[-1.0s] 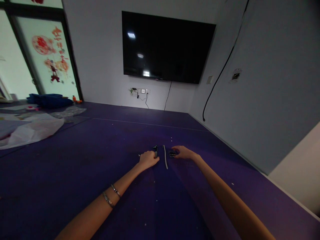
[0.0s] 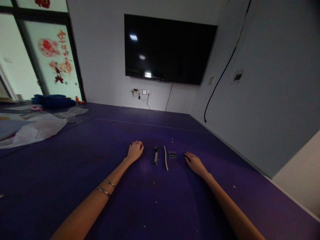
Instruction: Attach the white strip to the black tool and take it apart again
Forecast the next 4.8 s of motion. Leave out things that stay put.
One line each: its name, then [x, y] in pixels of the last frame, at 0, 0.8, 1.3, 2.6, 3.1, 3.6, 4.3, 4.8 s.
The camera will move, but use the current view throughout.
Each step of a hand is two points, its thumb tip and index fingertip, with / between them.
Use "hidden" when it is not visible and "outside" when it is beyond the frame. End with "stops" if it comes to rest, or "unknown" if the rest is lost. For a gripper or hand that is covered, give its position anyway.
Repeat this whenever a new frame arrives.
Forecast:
black and silver razor handle: [156, 156] [156, 156] [156, 156] [147, 150] [145, 150] [144, 152] [144, 150] [145, 149]
black razor head: [156, 148] [156, 148] [156, 148] [151, 145] [150, 146] [149, 148] [149, 146] [148, 143]
left hand: [143, 146]/[143, 146] [140, 148]/[139, 145] [142, 146]/[141, 146] [151, 145]/[150, 148] [148, 145]/[149, 149] [147, 147]/[147, 149] [148, 145]/[146, 148] [148, 143]/[146, 147]

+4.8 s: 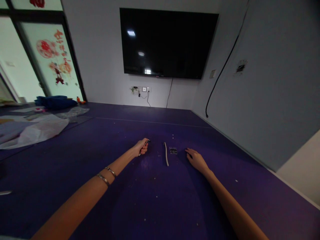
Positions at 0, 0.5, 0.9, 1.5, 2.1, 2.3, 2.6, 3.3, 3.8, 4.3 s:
black and silver razor handle: [145, 145] [146, 144] [150, 144] [155, 147] [154, 145] [151, 142] [147, 138] [149, 142] [152, 143] [157, 143]
white curved strip: [166, 154] [166, 154] [166, 154] [166, 154] [166, 154] [166, 154] [166, 153] [165, 151] [171, 139] [179, 130]
black razor head: [149, 140] [149, 137] [153, 138] [159, 141] [160, 139] [157, 142] [152, 146] hidden hidden hidden
left hand: [148, 140]/[146, 144] [148, 137]/[147, 144] [152, 139]/[151, 148] [158, 143]/[156, 153] [156, 142]/[154, 151] [152, 137]/[152, 146] [147, 132]/[149, 140] [149, 136]/[152, 142] [154, 135]/[156, 139] [161, 140]/[160, 139]
right hand: [188, 154]/[184, 150] [188, 155]/[184, 151] [184, 148]/[181, 145] [161, 140]/[159, 141] [162, 139]/[160, 139] [159, 142]/[156, 142] [153, 146]/[152, 148] [164, 154]/[165, 148] [174, 146]/[172, 141] [188, 137]/[184, 134]

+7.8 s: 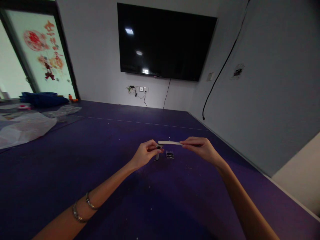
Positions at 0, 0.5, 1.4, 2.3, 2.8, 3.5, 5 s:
black and silver razor handle: [158, 153] [158, 153] [159, 154] [152, 152] [152, 145] [153, 145] [156, 146]
white curved strip: [171, 143] [175, 144] [172, 145] [173, 135] [170, 140] [167, 156] [167, 154]
left hand: [161, 151]/[159, 150] [162, 152]/[159, 150] [162, 153]/[159, 152] [158, 148]/[155, 149] [153, 143]/[156, 145] [156, 146]/[157, 147] [159, 147]/[159, 148]
right hand: [184, 147]/[180, 144] [185, 148]/[181, 145] [185, 148]/[180, 145] [185, 141]/[181, 137] [175, 149]/[171, 142] [170, 166]/[167, 156] [164, 172]/[165, 158]

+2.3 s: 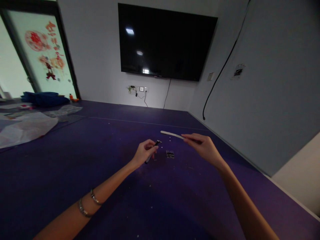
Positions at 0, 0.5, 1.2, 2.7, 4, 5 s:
black and silver razor handle: [153, 151] [152, 144] [154, 144] [157, 145] [157, 147] [158, 148]
white curved strip: [174, 135] [170, 140] [167, 155] [167, 153] [166, 159] [168, 155]
left hand: [159, 147]/[155, 148] [154, 142]/[156, 144] [156, 145]/[157, 146] [159, 146]/[160, 148] [160, 147]/[161, 149] [161, 149]/[161, 150]
right hand: [186, 140]/[181, 137] [175, 148]/[172, 141] [170, 165]/[167, 155] [165, 170]/[165, 157] stops

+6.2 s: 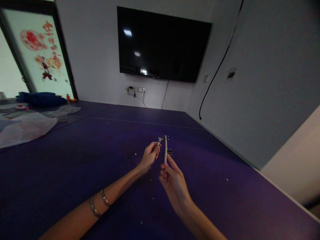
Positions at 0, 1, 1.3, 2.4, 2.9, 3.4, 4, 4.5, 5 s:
black and silver razor handle: [158, 145] [154, 146] [153, 144] [159, 150] [160, 152] [159, 151] [156, 146] stops
white curved strip: [166, 151] [178, 141] [176, 136] [171, 147] [170, 147] [169, 148] [173, 141] [162, 150] [162, 156]
left hand: [161, 146]/[161, 146] [156, 143]/[159, 144] [156, 143]/[157, 147] [160, 147]/[160, 155] [161, 150]/[159, 159] [160, 148]/[158, 157] [158, 143]/[157, 152] [158, 145]/[158, 151] [160, 146]/[158, 153]
right hand: [164, 166]/[164, 156] [178, 151]/[176, 145] [182, 140]/[179, 150] [177, 147]/[180, 157] [176, 148]/[177, 158] [175, 148]/[177, 158] [179, 145]/[176, 153] [163, 158]/[161, 163] [163, 161]/[161, 168]

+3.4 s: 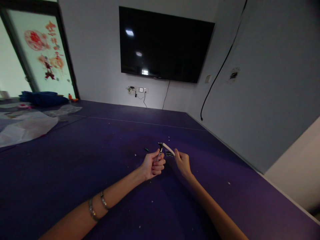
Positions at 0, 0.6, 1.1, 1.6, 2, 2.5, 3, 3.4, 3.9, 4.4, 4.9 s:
black and silver razor handle: [159, 153] [156, 148] [155, 148] [157, 148] [156, 149] [158, 148] [159, 149] [158, 148] [154, 149] [157, 149] [157, 153]
white curved strip: [170, 149] [173, 142] [162, 152] [162, 158] [161, 161] [164, 157] [166, 155] [165, 156] [173, 144] [171, 138] [168, 149]
left hand: [160, 149]/[158, 159] [158, 145]/[157, 154] [158, 146]/[158, 152] [160, 148]/[158, 154] [160, 147]/[158, 153] [161, 149]/[159, 155] [161, 148]/[159, 155] [161, 148]/[159, 154] [157, 146]/[157, 151] [157, 146]/[159, 155] [158, 150]/[158, 159]
right hand: [176, 150]/[177, 160] [179, 146]/[176, 155] [163, 160]/[161, 166] [163, 164]/[161, 171] [163, 167]/[160, 174] [165, 166]/[162, 171] [166, 165]/[162, 171] [166, 165]/[162, 170] [173, 148]/[171, 149] [175, 138]/[179, 148] [175, 146]/[182, 153]

